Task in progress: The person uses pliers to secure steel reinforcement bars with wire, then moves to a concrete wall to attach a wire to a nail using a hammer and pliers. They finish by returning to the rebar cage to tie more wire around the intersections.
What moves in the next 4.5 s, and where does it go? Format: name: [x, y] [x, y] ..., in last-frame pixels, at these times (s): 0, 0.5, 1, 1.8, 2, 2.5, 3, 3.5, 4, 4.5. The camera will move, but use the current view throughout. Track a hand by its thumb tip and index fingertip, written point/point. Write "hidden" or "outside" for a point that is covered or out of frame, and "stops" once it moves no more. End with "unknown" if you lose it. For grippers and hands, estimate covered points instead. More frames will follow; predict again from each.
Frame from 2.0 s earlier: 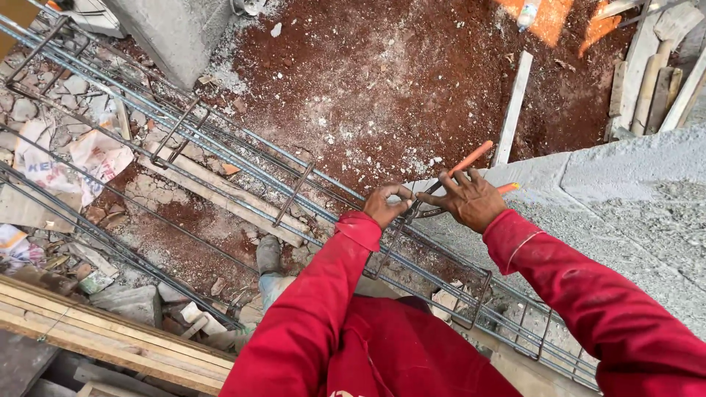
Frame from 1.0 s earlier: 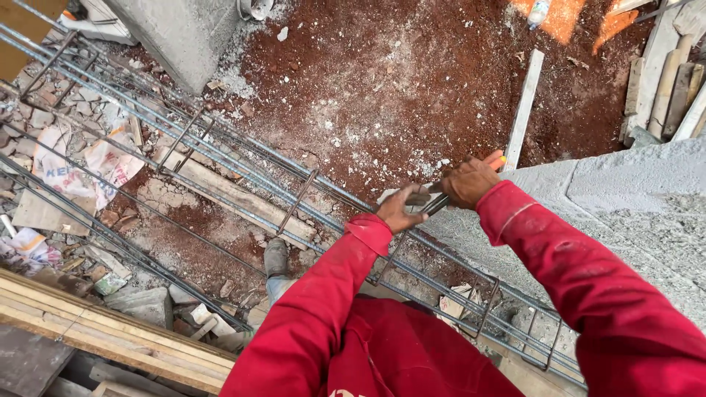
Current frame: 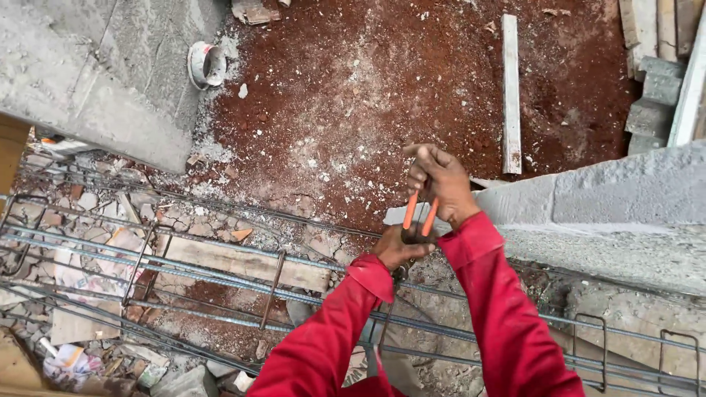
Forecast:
orange-handled pliers: [420, 218] [423, 236] [421, 236] [413, 230] [406, 240] [411, 261] [353, 334] outside outside [346, 365]
left hand: [432, 248]/[430, 229] [439, 249]/[435, 246] [435, 249]/[432, 239] [431, 246]/[427, 226] [419, 229]/[410, 215] [405, 259]/[407, 260] [349, 374]/[334, 337] outside/[293, 392] outside outside
right hand: [422, 151]/[407, 153] [426, 194]/[414, 173] [420, 187]/[421, 174] [406, 174]/[402, 157] [393, 177]/[427, 162] [421, 281]/[412, 244] [359, 361]/[359, 335] outside outside outside/[347, 381]

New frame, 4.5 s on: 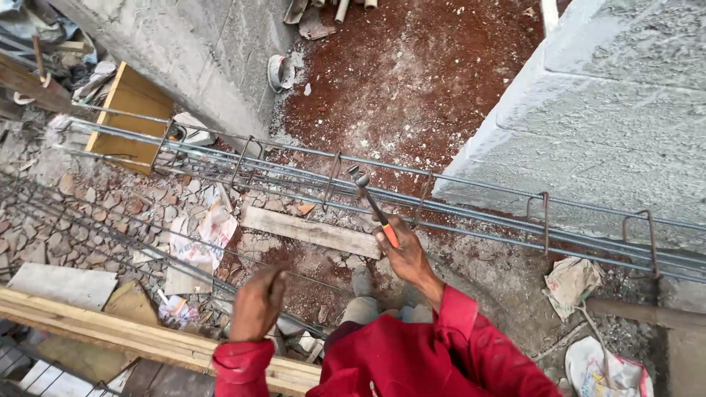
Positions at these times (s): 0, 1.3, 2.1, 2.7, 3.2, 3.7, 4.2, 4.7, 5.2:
orange-handled pliers: [374, 206] [370, 218] [361, 214] [361, 213] [359, 213] [355, 213] [359, 211] [358, 217] [354, 212]
left hand: [281, 275]/[285, 266] [386, 254]/[394, 253] [401, 223]/[404, 210] [399, 222]/[403, 213] [409, 226]/[402, 219] [405, 235]/[404, 225] [407, 230]/[402, 223] [405, 232]/[402, 224] [402, 227]/[401, 220]
right hand: [377, 237]/[375, 222] [414, 217]/[422, 214] [404, 207]/[406, 180] [423, 202]/[422, 208] [426, 212]/[424, 217] [413, 246]/[411, 245] [425, 213]/[421, 203] [424, 221]/[428, 221] [414, 217]/[419, 217]

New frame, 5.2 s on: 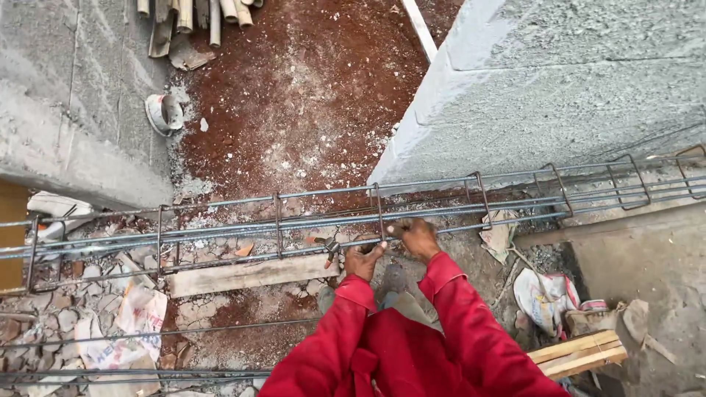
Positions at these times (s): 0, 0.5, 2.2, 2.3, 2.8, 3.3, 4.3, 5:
orange-handled pliers: [331, 247] [334, 253] [364, 251] [334, 250] [314, 242] [394, 259] [407, 297] [411, 289]
left hand: [384, 244]/[380, 238] [379, 247]/[374, 240] [371, 253]/[380, 236] [333, 241]/[338, 226] [304, 233]/[317, 234] [387, 260]/[390, 243] [389, 276]/[393, 277] [385, 270]/[384, 265]
right hand: [391, 231]/[394, 229] [385, 233]/[383, 229] [379, 248]/[375, 255] [384, 250]/[378, 253] [422, 255]/[416, 251] [388, 287]/[392, 255] [418, 313]/[431, 291] [421, 318]/[434, 293]

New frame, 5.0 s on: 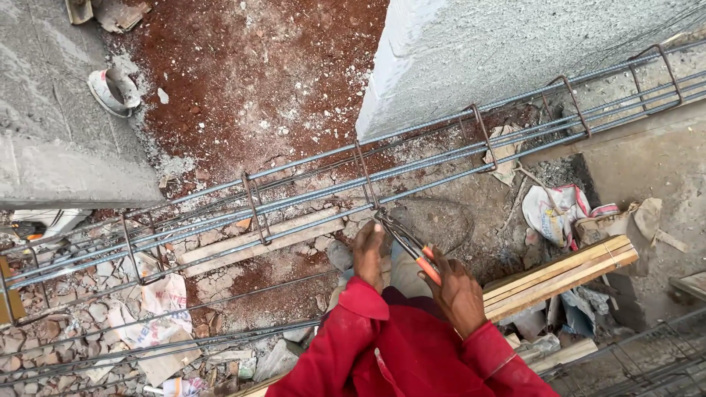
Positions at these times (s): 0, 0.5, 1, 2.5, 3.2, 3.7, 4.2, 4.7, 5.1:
orange-handled pliers: [410, 248] [410, 259] [417, 231] [418, 254] [381, 255] [379, 282] [516, 239] outside outside
left hand: [380, 232]/[379, 225] [411, 218]/[411, 218] [408, 205]/[410, 210] [425, 210]/[430, 212] [413, 212]/[415, 220] [400, 223]/[405, 226] [473, 238]/[463, 215] [515, 222]/[519, 207] [426, 185]/[424, 177]
right hand: [425, 276]/[434, 248] [424, 271]/[417, 278] [450, 246]/[444, 224] [437, 274]/[442, 277] [426, 279]/[433, 274] [407, 299]/[403, 277] [481, 242]/[477, 240] [515, 215]/[511, 187] [578, 146]/[558, 137]

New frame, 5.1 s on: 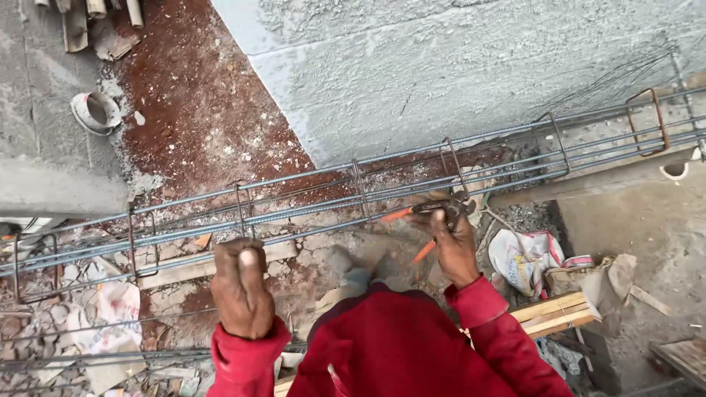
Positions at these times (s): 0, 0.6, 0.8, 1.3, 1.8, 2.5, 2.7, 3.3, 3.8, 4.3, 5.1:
orange-handled pliers: [432, 217] [393, 196] [382, 177] stops
left hand: [246, 248]/[255, 240] [334, 229]/[330, 229] [355, 206]/[347, 207] [356, 200]/[352, 202] [359, 202]/[354, 202] [348, 208]/[349, 206] [321, 194]/[323, 188] [312, 174]/[316, 175] [331, 171]/[324, 163] [338, 178]/[335, 170] [337, 177]/[337, 170]
right hand: [436, 215]/[426, 204] [401, 206]/[405, 188] [363, 161]/[355, 147] [341, 157]/[339, 153] [347, 161]/[345, 156] [349, 198]/[337, 196] [339, 173]/[335, 172] [327, 159]/[319, 161] [331, 146]/[337, 146] [330, 141]/[332, 140] [328, 138]/[330, 137]

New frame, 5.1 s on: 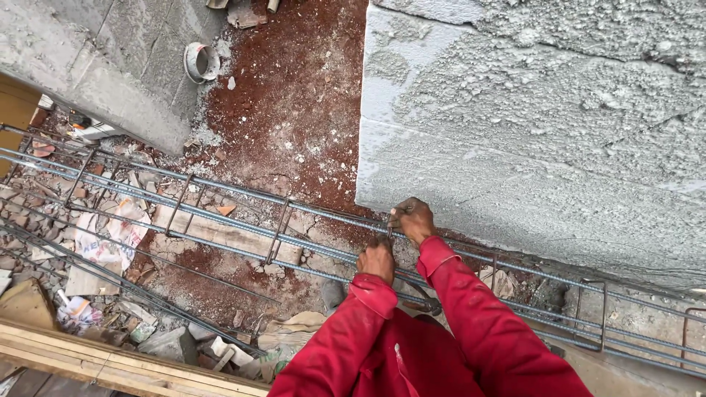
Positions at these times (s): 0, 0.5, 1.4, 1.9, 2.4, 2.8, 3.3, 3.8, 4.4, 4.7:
orange-handled pliers: [417, 297] [417, 297] [417, 297] [417, 297] [417, 297] [417, 297] [417, 297] [417, 297] [410, 325] [414, 323]
thin tie wire: hidden hidden hidden hidden hidden [372, 171] [386, 167] [434, 173] [425, 202] [446, 188]
left hand: [380, 249]/[384, 242] [389, 251]/[391, 241] [399, 253]/[394, 248] [393, 256]/[394, 247] [399, 252]/[395, 246] [398, 212]/[392, 210] [399, 213]/[411, 202] [372, 261]/[376, 250] [391, 252]/[392, 247] [398, 245]/[405, 241]
right hand: [393, 210]/[395, 209] [410, 238]/[411, 236] [410, 250]/[399, 253] [407, 232]/[405, 230] [408, 236]/[407, 234] [400, 245]/[398, 227] [399, 231]/[393, 222] [402, 237]/[409, 230] [406, 331]/[425, 321] [420, 336]/[422, 328]

